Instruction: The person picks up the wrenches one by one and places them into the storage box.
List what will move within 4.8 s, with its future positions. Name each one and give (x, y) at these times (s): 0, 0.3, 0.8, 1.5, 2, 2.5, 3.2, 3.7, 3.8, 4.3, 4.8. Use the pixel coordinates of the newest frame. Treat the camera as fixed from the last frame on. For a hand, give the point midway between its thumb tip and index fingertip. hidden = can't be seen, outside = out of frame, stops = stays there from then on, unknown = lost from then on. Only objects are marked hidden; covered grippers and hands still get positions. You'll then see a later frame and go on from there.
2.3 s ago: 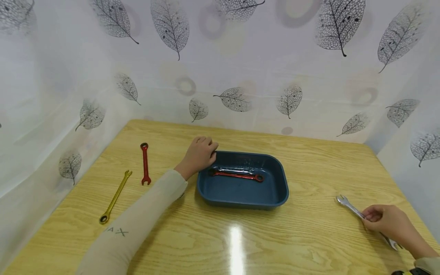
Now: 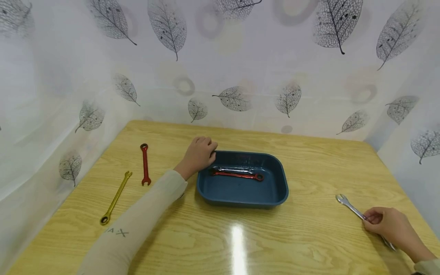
silver open-end wrench: (366, 222) (367, 217) (364, 209) (360, 198) (354, 188) (333, 174) (294, 159) (272, 155) (268, 155) (251, 158) (242, 163)
right hand: (364, 221) (364, 218) (362, 211) (358, 201) (352, 192) (333, 177) (295, 163) (273, 159) (269, 158) (253, 161) (244, 165)

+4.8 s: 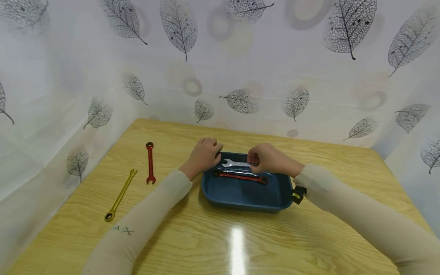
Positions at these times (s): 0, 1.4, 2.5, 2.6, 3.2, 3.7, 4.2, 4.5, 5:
silver open-end wrench: (248, 165) (240, 177) (237, 182) stops
right hand: (250, 168) (237, 179) (238, 183) stops

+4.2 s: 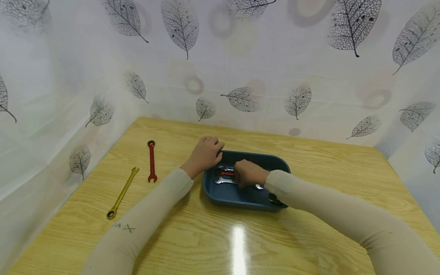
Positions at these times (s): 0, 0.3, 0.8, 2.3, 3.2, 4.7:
right hand: (240, 183) (240, 183) (238, 183) (278, 154) (286, 163) (283, 161)

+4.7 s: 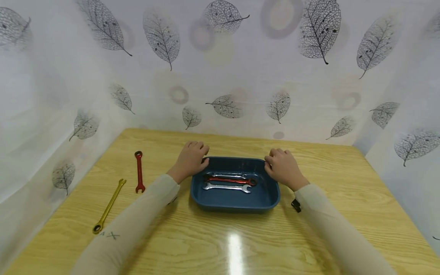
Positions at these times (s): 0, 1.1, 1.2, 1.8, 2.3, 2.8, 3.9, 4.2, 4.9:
left hand: (206, 157) (202, 155) (202, 155) (187, 158) (176, 162) (166, 170) (161, 194) (159, 198) (158, 204)

